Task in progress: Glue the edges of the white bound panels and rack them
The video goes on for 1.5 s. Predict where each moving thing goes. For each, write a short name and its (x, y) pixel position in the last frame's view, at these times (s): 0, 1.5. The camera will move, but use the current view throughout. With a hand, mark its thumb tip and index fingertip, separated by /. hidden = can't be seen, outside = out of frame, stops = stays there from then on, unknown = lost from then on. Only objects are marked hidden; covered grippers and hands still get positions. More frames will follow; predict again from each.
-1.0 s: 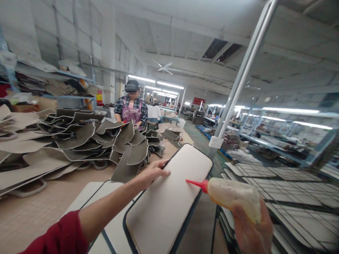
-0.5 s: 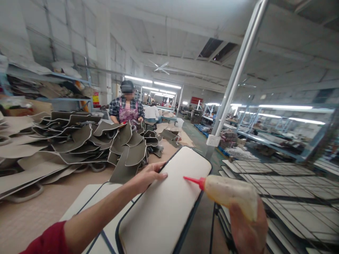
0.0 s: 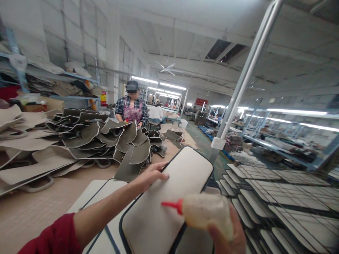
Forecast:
white panel with dark bound edge: (166, 199) (158, 205)
left hand: (170, 179)/(175, 164) (161, 177)/(161, 165)

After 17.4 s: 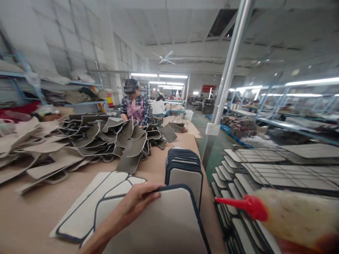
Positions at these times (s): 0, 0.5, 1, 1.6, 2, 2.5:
glue squeeze bottle with red nozzle: hidden hidden hidden (194, 161) (192, 153) (189, 171)
white panel with dark bound edge: (154, 226) (119, 208) (126, 188) (125, 188) (122, 193) (115, 201)
left hand: (158, 195)/(164, 192) (145, 186)/(152, 189) (148, 180)/(153, 185) (145, 182)/(149, 186) (142, 186)/(148, 189) (141, 192)/(144, 197)

